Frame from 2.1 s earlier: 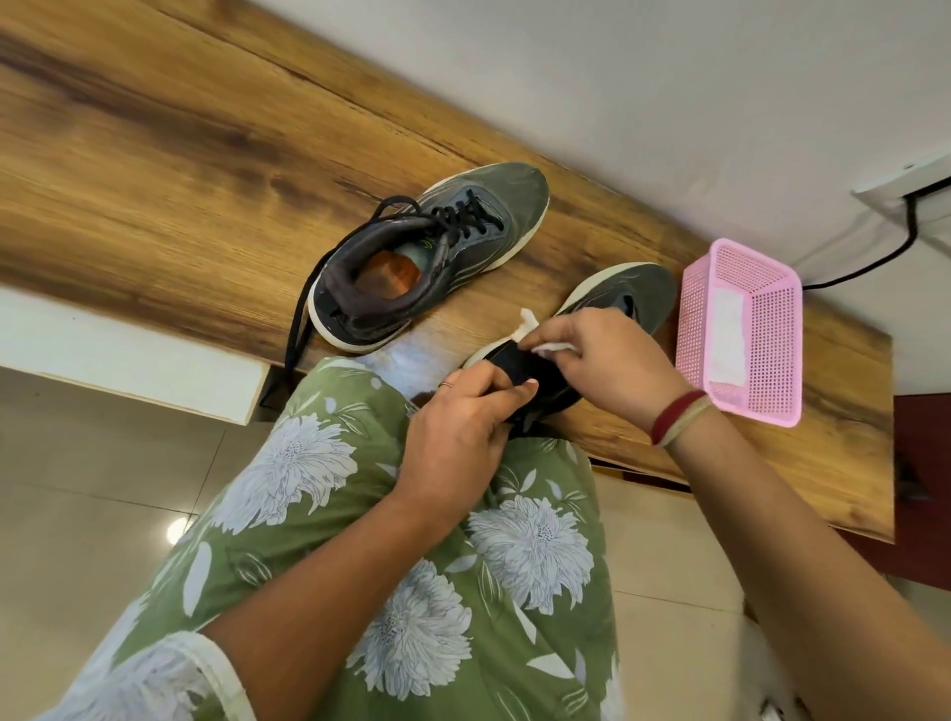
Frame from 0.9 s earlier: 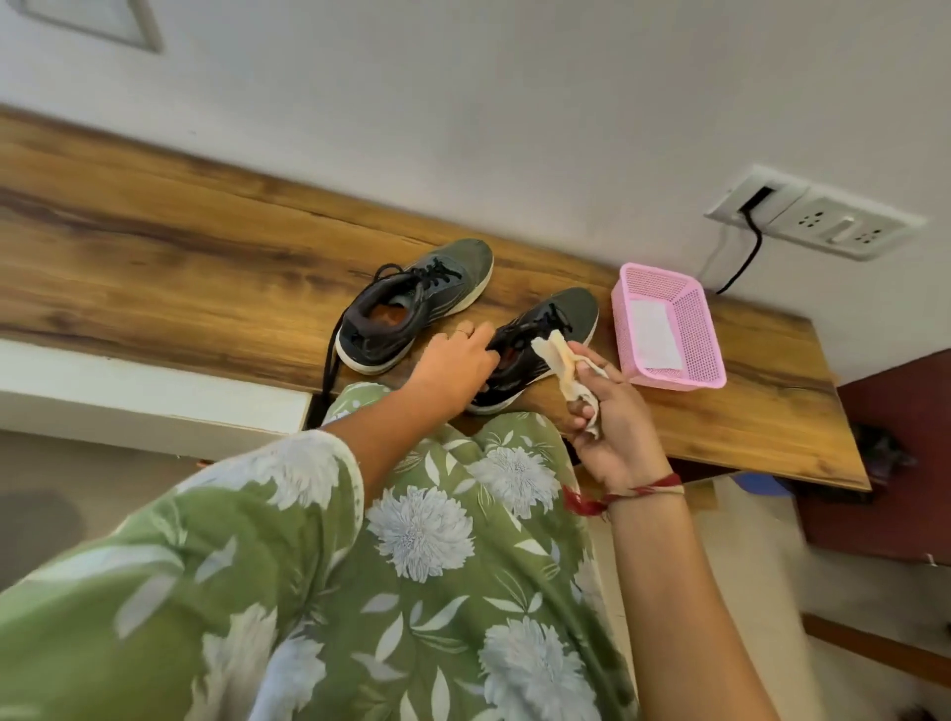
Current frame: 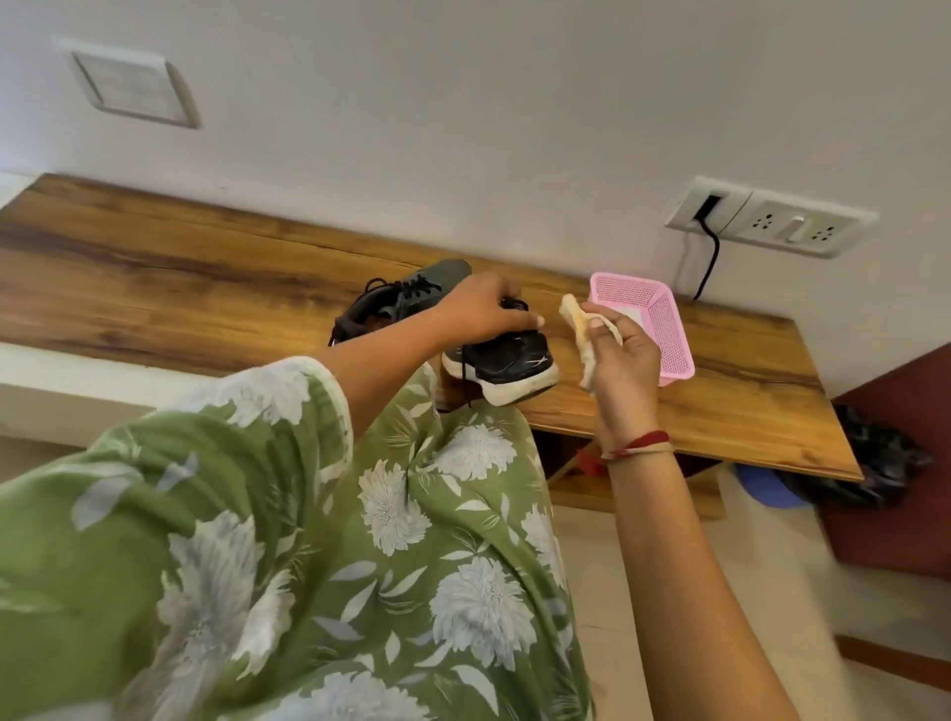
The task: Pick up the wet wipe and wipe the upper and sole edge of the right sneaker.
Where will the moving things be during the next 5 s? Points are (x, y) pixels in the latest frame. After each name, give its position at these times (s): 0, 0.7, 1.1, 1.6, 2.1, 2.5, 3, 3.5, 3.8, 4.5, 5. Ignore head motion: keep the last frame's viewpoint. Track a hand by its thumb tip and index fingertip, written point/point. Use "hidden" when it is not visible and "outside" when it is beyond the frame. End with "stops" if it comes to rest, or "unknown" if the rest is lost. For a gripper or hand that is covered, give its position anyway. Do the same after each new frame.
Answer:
black and grey sneaker: (502, 357) (503, 347) (509, 308) (504, 305) (504, 320) (502, 318) (483, 319) (500, 300) (507, 301) (518, 299) (515, 299)
stained white wet wipe: (584, 333) (550, 324) (587, 276) (565, 281) (554, 285) (558, 283) (524, 297) (540, 258) (545, 263) (584, 239) (559, 244)
left hand: (545, 319)/(518, 322) (522, 289)/(511, 313) (541, 248)/(531, 265) (532, 250)/(526, 267) (537, 275)/(531, 284) (543, 271)/(534, 284) (508, 263)/(503, 274) (511, 222)/(509, 242) (503, 224)/(500, 246) (524, 213)/(518, 229) (537, 246)/(541, 224)
right hand: (592, 322)/(580, 305) (557, 343)/(544, 316) (595, 283)/(579, 263) (565, 292)/(554, 272) (557, 287)/(542, 271) (567, 283)/(559, 270) (520, 314)/(510, 290) (539, 255)/(529, 251) (546, 263)/(538, 267) (582, 224)/(571, 222) (565, 252)/(555, 243)

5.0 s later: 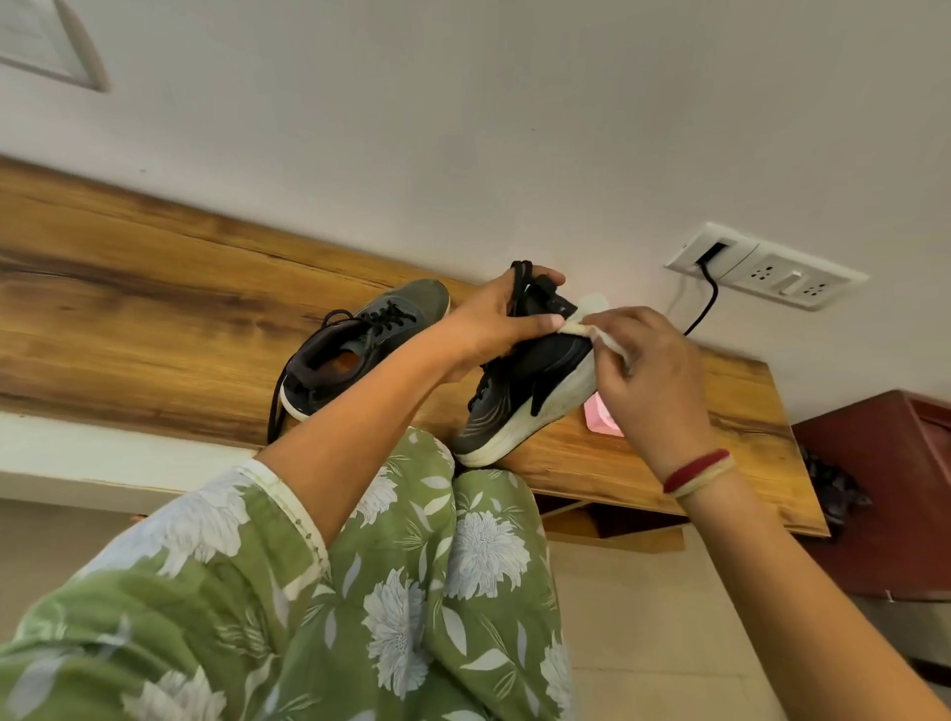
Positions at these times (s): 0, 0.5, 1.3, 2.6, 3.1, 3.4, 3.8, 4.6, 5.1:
black and grey sneaker: (528, 375) (509, 351) (484, 336) (518, 356) (528, 358) (529, 353) (538, 363) (535, 347) (535, 361)
stained white wet wipe: (591, 321) (593, 272) (519, 323) (539, 311) (548, 330) (581, 326) (557, 321) (557, 349) (554, 341)
left hand: (560, 316)/(563, 286) (509, 281)/(492, 261) (469, 297)/(453, 284) (509, 324)/(515, 297) (516, 339)/(517, 294) (513, 339)/(511, 284) (543, 345)/(545, 298) (549, 381)/(495, 290) (519, 340)/(536, 295)
right hand: (599, 334)/(584, 318) (602, 297)/(594, 269) (520, 365)/(508, 322) (545, 329)/(532, 292) (557, 348)/(533, 312) (584, 322)/(575, 285) (564, 347)/(547, 311) (564, 364)/(540, 360) (554, 351)/(539, 329)

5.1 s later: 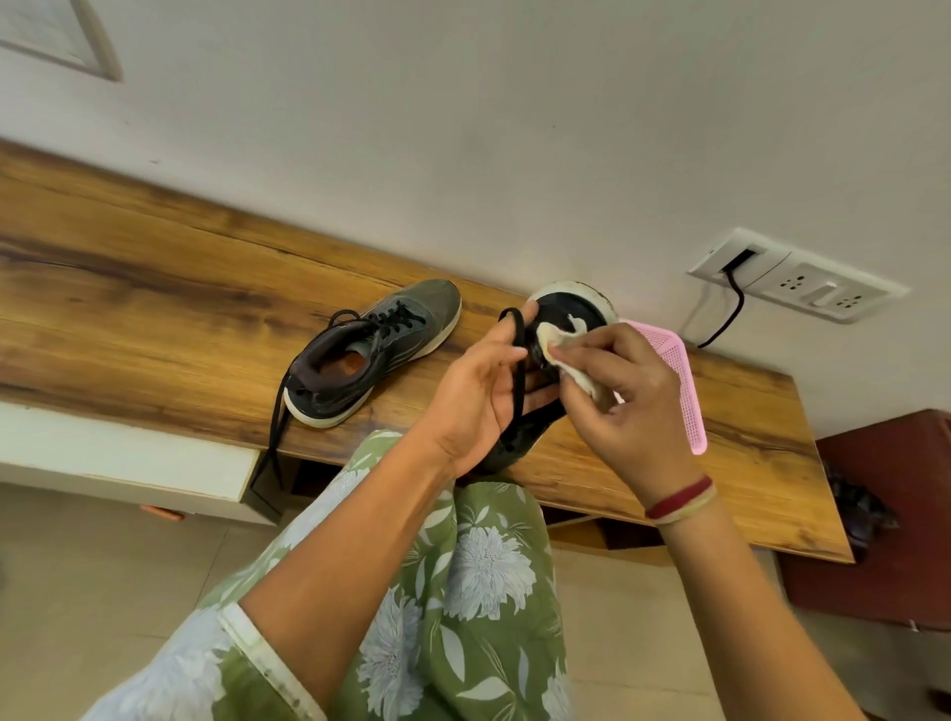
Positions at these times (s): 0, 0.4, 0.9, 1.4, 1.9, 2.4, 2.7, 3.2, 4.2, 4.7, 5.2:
black and grey sneaker: (547, 375) (560, 389) (580, 396) (578, 402) (571, 411) (576, 408) (575, 411) (567, 409) (575, 395) (566, 397) (565, 393)
stained white wet wipe: (568, 355) (583, 363) (657, 344) (597, 378) (612, 369) (659, 372) (655, 362) (582, 357) (626, 404) (589, 333) (605, 405)
left hand: (530, 352)/(550, 304) (528, 312)/(576, 323) (561, 341)/(596, 343) (568, 347)/(605, 340) (582, 347)/(614, 361) (572, 347)/(608, 349) (570, 348)/(606, 357) (567, 332)/(604, 349) (582, 351)/(595, 353) (597, 394)/(542, 332) (604, 432)/(530, 332)
right hand: (567, 366)/(552, 342) (593, 381)/(569, 348) (651, 319)/(629, 311) (605, 388)/(592, 399) (596, 408)/(579, 363) (678, 343)/(647, 333) (678, 335)/(649, 325) (608, 382)/(584, 370) (629, 371)/(605, 390) (607, 340)/(588, 331) (616, 388)/(592, 402)

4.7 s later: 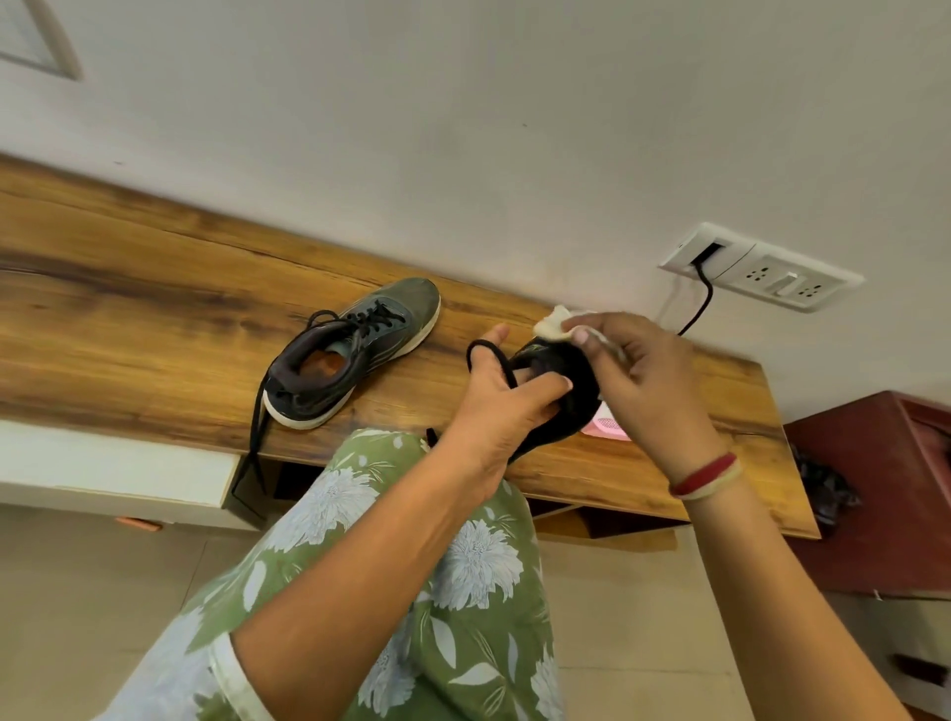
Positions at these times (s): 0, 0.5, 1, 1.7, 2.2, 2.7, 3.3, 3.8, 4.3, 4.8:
black and grey sneaker: (544, 389) (543, 386) (525, 403) (504, 463) (493, 460) (491, 459) (495, 457) (500, 458) (516, 469) (519, 472)
stained white wet wipe: (563, 327) (580, 395) (580, 377) (550, 435) (519, 471) (510, 463) (515, 469) (513, 461) (591, 491) (557, 508)
left hand: (572, 386)/(518, 327) (581, 422)/(507, 328) (556, 457)/(529, 333) (540, 518)/(525, 435) (510, 531)/(488, 419) (510, 534)/(481, 418) (511, 538)/(486, 417) (512, 538)/(490, 416) (519, 541)/(513, 413) (516, 539)/(515, 418)
right hand: (580, 333)/(562, 325) (590, 379)/(568, 393) (585, 371)/(568, 368) (557, 419)/(543, 420) (534, 502)/(506, 482) (530, 481)/(501, 461) (527, 487)/(505, 473) (528, 477)/(507, 454) (593, 480)/(587, 460) (582, 538)/(553, 498)

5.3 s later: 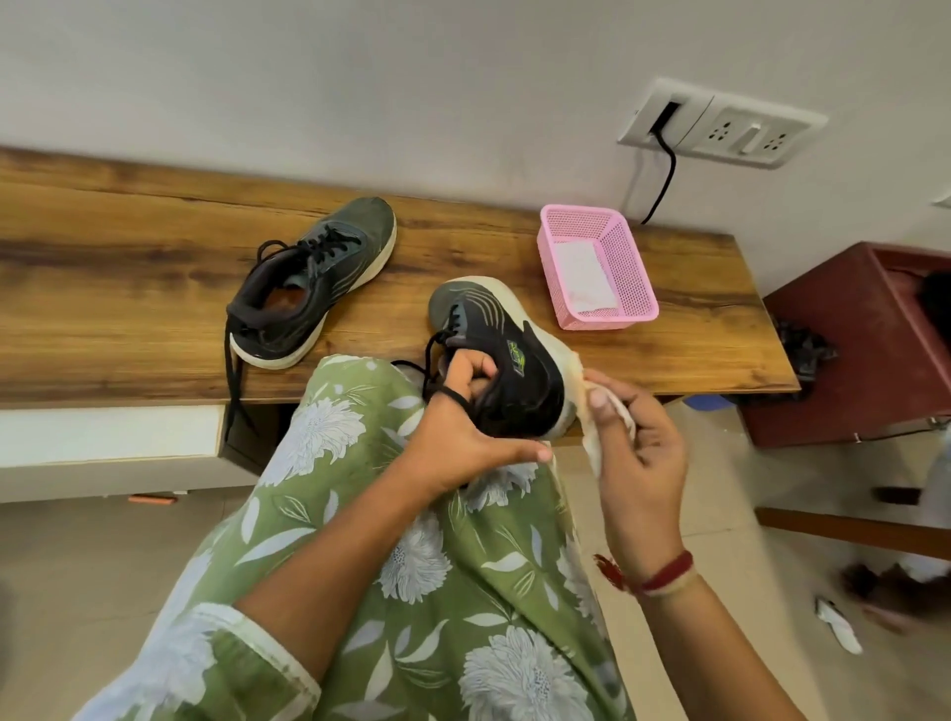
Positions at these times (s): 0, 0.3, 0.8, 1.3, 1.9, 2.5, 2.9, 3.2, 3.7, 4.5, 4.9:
black and grey sneaker: (505, 357) (523, 356) (486, 294) (497, 284) (483, 283) (467, 272) (469, 275) (472, 263) (475, 264) (447, 254) (446, 254)
stained white wet wipe: (594, 407) (630, 364) (512, 229) (577, 195) (509, 257) (493, 261) (472, 212) (501, 170) (462, 248) (468, 186) (488, 249)
left hand: (550, 449)/(498, 380) (571, 362)/(550, 332) (498, 257)/(509, 270) (480, 247)/(487, 284) (465, 229)/(485, 256) (429, 234)/(477, 239) (446, 244)/(493, 246) (440, 222)/(481, 228) (434, 235)/(501, 244) (404, 217)/(454, 214) (384, 215)/(437, 215)
right hand: (590, 395)/(584, 372) (641, 349)/(633, 330) (533, 245)/(513, 221) (596, 177)/(574, 152) (528, 255)/(488, 221) (502, 240)/(470, 208) (473, 255)/(456, 241) (526, 192)/(493, 165) (495, 268)/(455, 231) (488, 246)/(468, 193) (495, 310)/(477, 254)

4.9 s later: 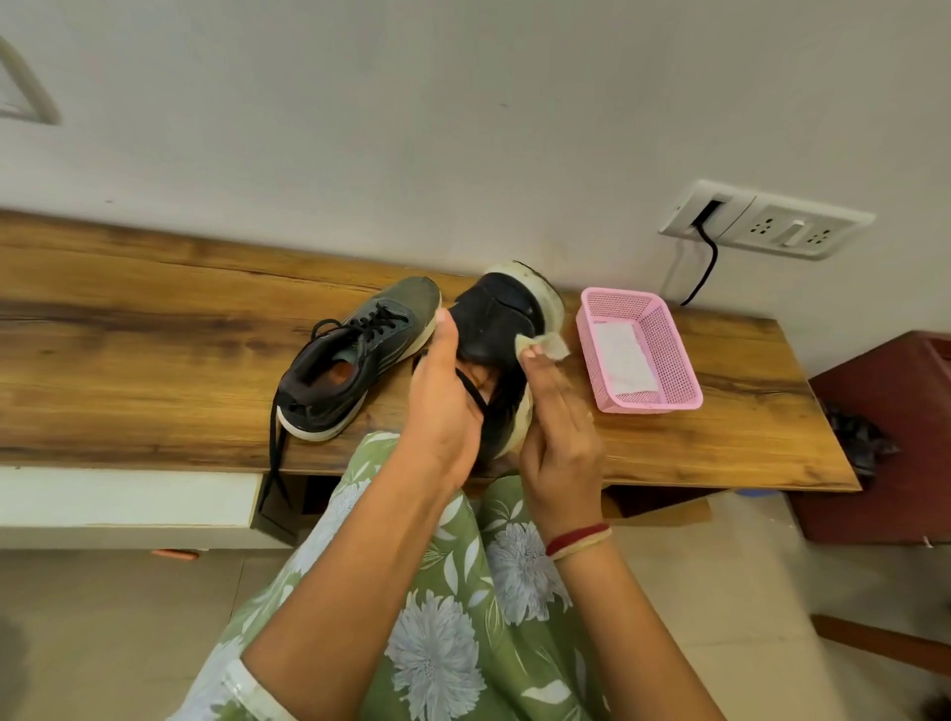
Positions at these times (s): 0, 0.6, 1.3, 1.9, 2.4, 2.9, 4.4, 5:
black and grey sneaker: (498, 351) (455, 336) (437, 335) (426, 337) (446, 334) (482, 361) (519, 408) (521, 399)
stained white wet wipe: (539, 348) (491, 331) (451, 367) (459, 326) (468, 305) (599, 390) (613, 318) (593, 353)
left hand: (443, 314)/(491, 312) (383, 295)/(445, 297) (410, 293)/(433, 313) (404, 288)/(434, 309) (425, 272)/(452, 296) (468, 305)/(486, 315) (548, 387)/(536, 365) (556, 357)/(549, 358)
right hand: (543, 407)/(529, 353) (494, 392)/(484, 328) (466, 423)/(439, 369) (466, 387)/(446, 324) (483, 364)/(476, 301) (612, 378)/(612, 348) (660, 342)/(609, 299) (603, 444)/(586, 376)

